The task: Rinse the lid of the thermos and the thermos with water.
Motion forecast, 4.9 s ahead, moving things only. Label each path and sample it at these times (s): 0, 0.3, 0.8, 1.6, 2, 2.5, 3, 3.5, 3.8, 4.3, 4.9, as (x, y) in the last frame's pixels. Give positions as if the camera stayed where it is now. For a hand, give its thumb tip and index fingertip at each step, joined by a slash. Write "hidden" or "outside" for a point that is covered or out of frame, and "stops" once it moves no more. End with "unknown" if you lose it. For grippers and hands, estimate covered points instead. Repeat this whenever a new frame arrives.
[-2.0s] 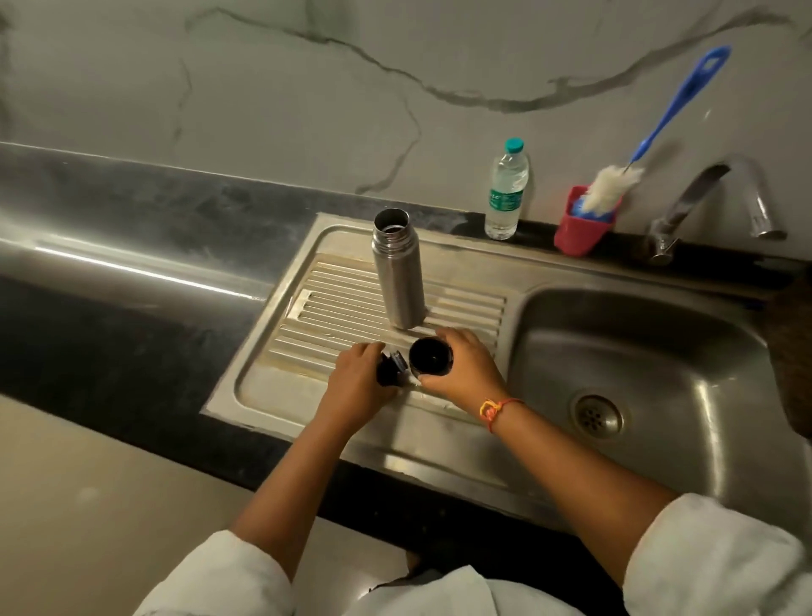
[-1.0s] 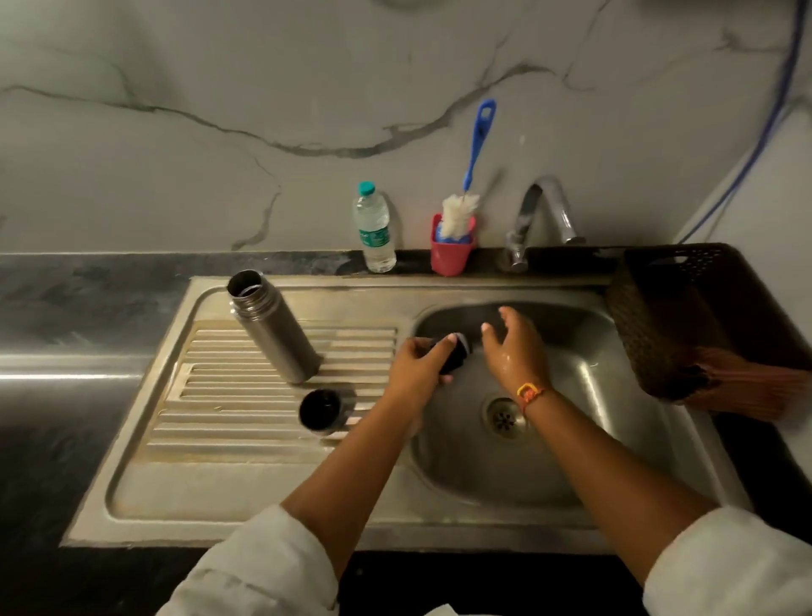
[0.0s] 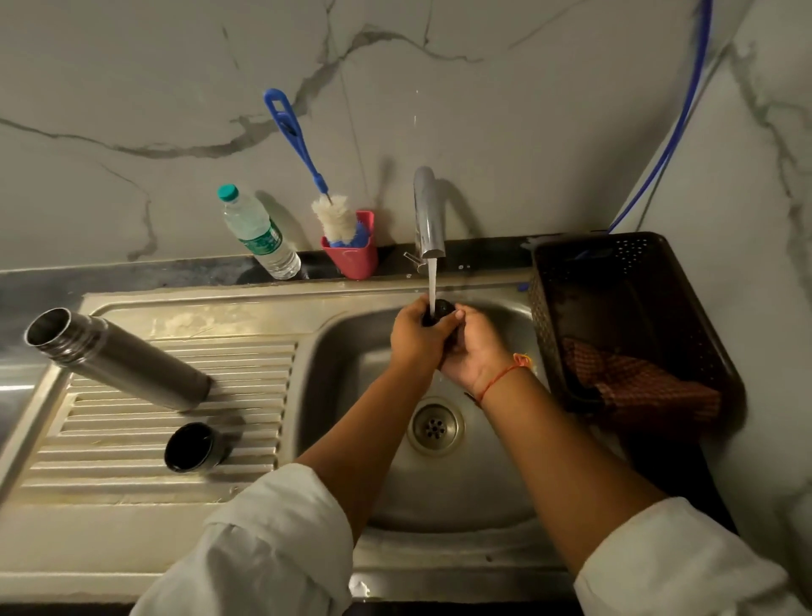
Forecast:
stainless steel thermos: (124, 362) (124, 362) (124, 362) (124, 362) (124, 362) (124, 362) (124, 362) (124, 362) (124, 362) (124, 362) (175, 330)
black thermos stopper: (440, 316) (443, 316) (428, 322) (452, 313) (441, 320) (435, 368) (290, 401) (86, 461) (104, 467) (126, 459) hidden
left hand: (457, 313)/(447, 300) (432, 315)/(433, 301) (400, 322)/(413, 329) (407, 272)/(399, 249) (428, 274)/(428, 250) (384, 359)/(388, 346) (308, 424)/(300, 370) (128, 466)/(93, 453) (142, 473)/(115, 455) (160, 464)/(143, 425) (120, 432)/(116, 407)
right hand: (451, 305)/(426, 308) (449, 295)/(422, 312) (405, 339)/(421, 311) (441, 317)/(454, 299) (442, 305)/(439, 313) (425, 384)/(436, 357) (290, 402)/(299, 384) (165, 398)/(196, 377) (150, 402)/(184, 367) (102, 410)/(136, 326) (139, 342)/(174, 300)

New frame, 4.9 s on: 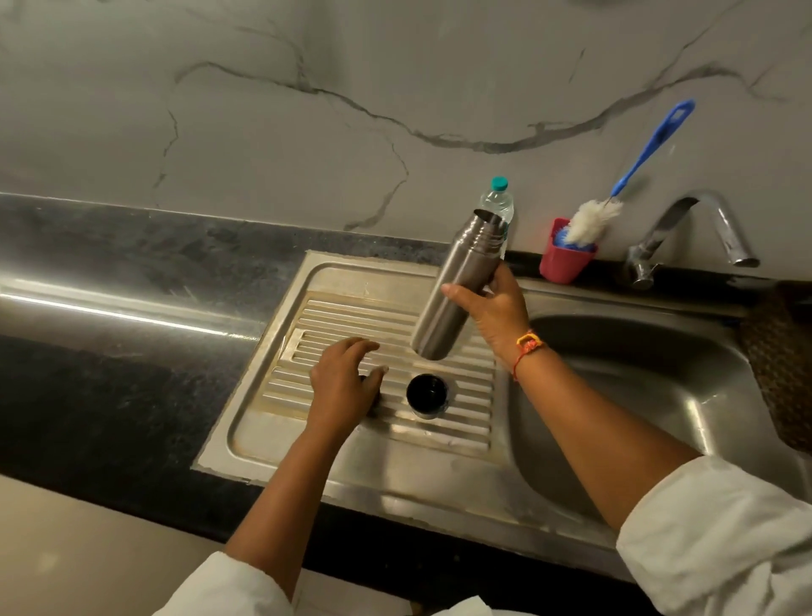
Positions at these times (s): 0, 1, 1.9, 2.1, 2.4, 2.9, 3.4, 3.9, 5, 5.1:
stainless steel thermos: (459, 287) (688, 385) (640, 362) (653, 342) (669, 331) (658, 347) (665, 345) (669, 339) (648, 341) (653, 337)
chrome tap handle: (641, 273) (658, 276) (639, 278) (639, 278) (639, 278) (639, 278) (639, 278) (655, 273) stops
left hand: (387, 364)/(381, 343) (667, 284)/(657, 271) (620, 278)/(623, 284) (635, 290)/(627, 314) (614, 327)/(614, 350) (612, 336)/(623, 357) (623, 301)/(607, 293) (655, 278)/(656, 268) stops
right hand: (450, 289)/(471, 261) (708, 352)/(685, 361) (676, 315)/(643, 334) (687, 310)/(677, 318) (691, 314)/(725, 306) (642, 345)/(674, 308) (645, 341)/(680, 308) (650, 340)/(685, 307) (687, 340)/(650, 344) (691, 343)/(655, 343)

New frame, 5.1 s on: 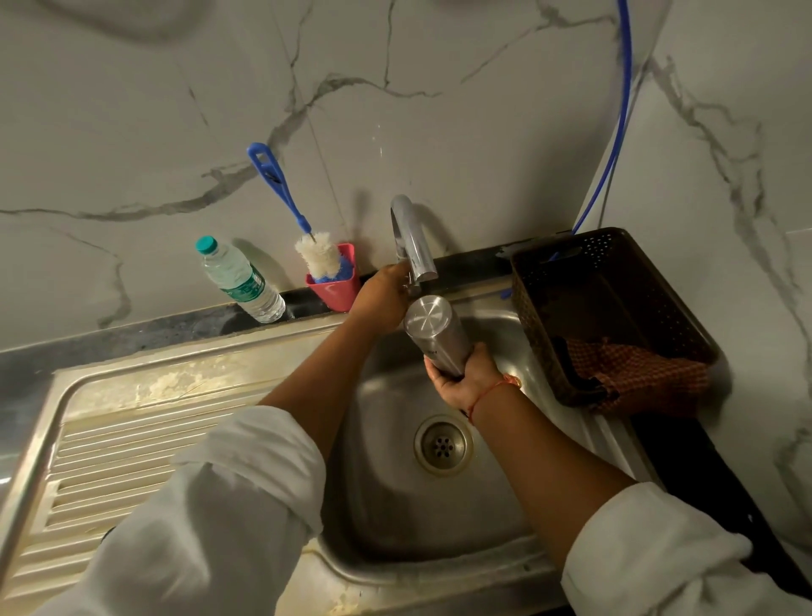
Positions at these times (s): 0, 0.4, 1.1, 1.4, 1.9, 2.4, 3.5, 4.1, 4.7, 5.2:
stainless steel thermos: (440, 337) (431, 334) (431, 364) (428, 392) (427, 421) (433, 405) (186, 402) (96, 437) (91, 448) (87, 450)
left hand: (409, 291)/(410, 273) (394, 297)/(397, 276) (385, 302)/(387, 280) (386, 306)/(389, 281) (404, 310)/(404, 282) (406, 380)/(414, 393) (151, 454)/(129, 407) (66, 477)/(50, 439) (71, 467)/outside (260, 438)/(222, 391)
right hand: (465, 336)/(441, 344) (460, 336)/(436, 343) (462, 332)/(434, 340) (434, 335)/(405, 360) (412, 370)/(421, 374) (415, 400)/(398, 413) (82, 475)/(118, 388) outside/(33, 414) (25, 482)/(69, 402) (243, 405)/(246, 364)

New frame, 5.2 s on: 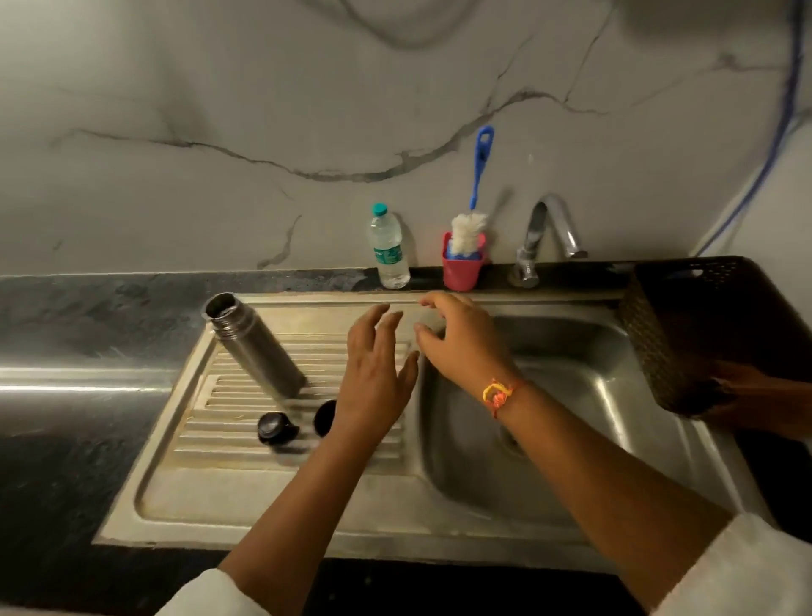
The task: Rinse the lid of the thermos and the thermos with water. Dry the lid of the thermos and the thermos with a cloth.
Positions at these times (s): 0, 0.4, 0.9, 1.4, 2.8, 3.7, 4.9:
red checkered cloth: (761, 398) (761, 398) (698, 378) (716, 368) (431, 365) (361, 365) (419, 398)
left hand: (418, 356)/(398, 312) (553, 410)/(542, 366) (660, 400)/(645, 363) (688, 402)/(667, 357) (421, 366)/(422, 327) (315, 347)/(329, 312) (346, 426)/(344, 422)
right hand: (417, 324)/(420, 296) (557, 419)/(555, 398) (727, 397)/(746, 390) (791, 332)/(793, 342) (473, 361)/(456, 324) (337, 382)/(341, 347) (399, 381)/(405, 398)

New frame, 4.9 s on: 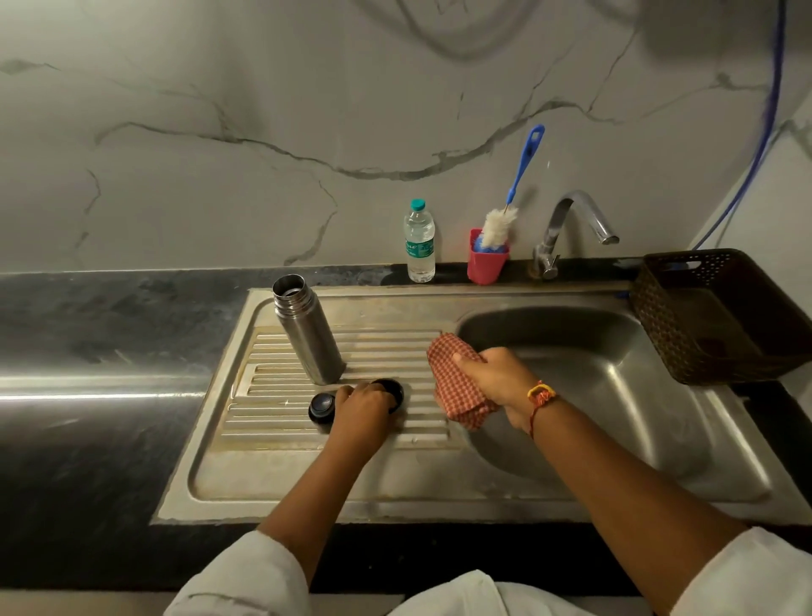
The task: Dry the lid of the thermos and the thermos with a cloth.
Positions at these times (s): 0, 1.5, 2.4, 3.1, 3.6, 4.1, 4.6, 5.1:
steel cup lid with black interior: (386, 398) (519, 287) (529, 298) (532, 285) (557, 305) (537, 295) (534, 302) (485, 295)
red checkered cloth: (459, 378) (534, 271) (523, 273) (543, 323) (572, 302) (565, 330) (554, 338) (522, 295)
left hand: (397, 403)/(391, 401) (494, 275)/(534, 272) (514, 297)/(535, 289) (523, 319)/(540, 300) (558, 328)/(569, 319) (504, 346)/(521, 323) (540, 330)/(508, 278) (472, 275)/(483, 275)
right hand: (456, 354)/(459, 372) (536, 297)/(536, 255) (532, 261)/(509, 260) (538, 281)/(503, 283) (565, 256)/(527, 274) (570, 270)/(530, 284) (556, 273)/(513, 285) (507, 299)/(498, 275)

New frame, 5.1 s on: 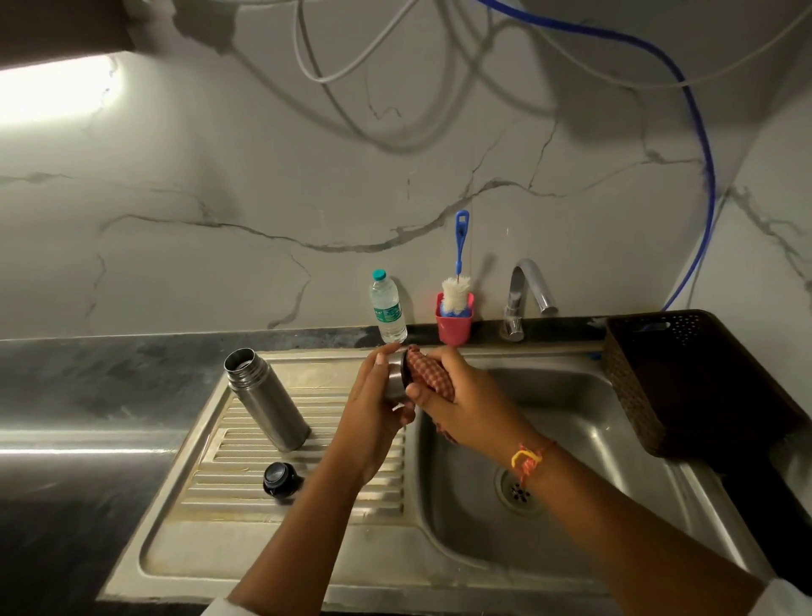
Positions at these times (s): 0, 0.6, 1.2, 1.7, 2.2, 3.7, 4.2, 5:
steel cup lid with black interior: (401, 375) (388, 391) (359, 392) (337, 407) (313, 405) (345, 468) (345, 468) hidden
black thermos stopper: (282, 480) (282, 480) (282, 480) (282, 480) (282, 480) (282, 480) (278, 479) (384, 341)
red checkered cloth: (431, 376) (412, 389) (393, 403) (372, 383) (349, 418) (384, 461) (366, 457) (392, 354)
left hand: (389, 355)/(410, 351) (386, 364)/(408, 391) (347, 364)/(374, 374) (345, 381)/(361, 410) (311, 371)/(335, 378) (338, 484)/(299, 476) (286, 473)/(271, 467) (380, 354)/(389, 346)
right hand: (409, 383)/(415, 354) (413, 414)/(393, 394) (371, 377)/(352, 380) (376, 416)/(355, 407) (341, 404)/(316, 412) (370, 431)/(368, 441) (354, 433)/(353, 440) (410, 395)/(397, 344)

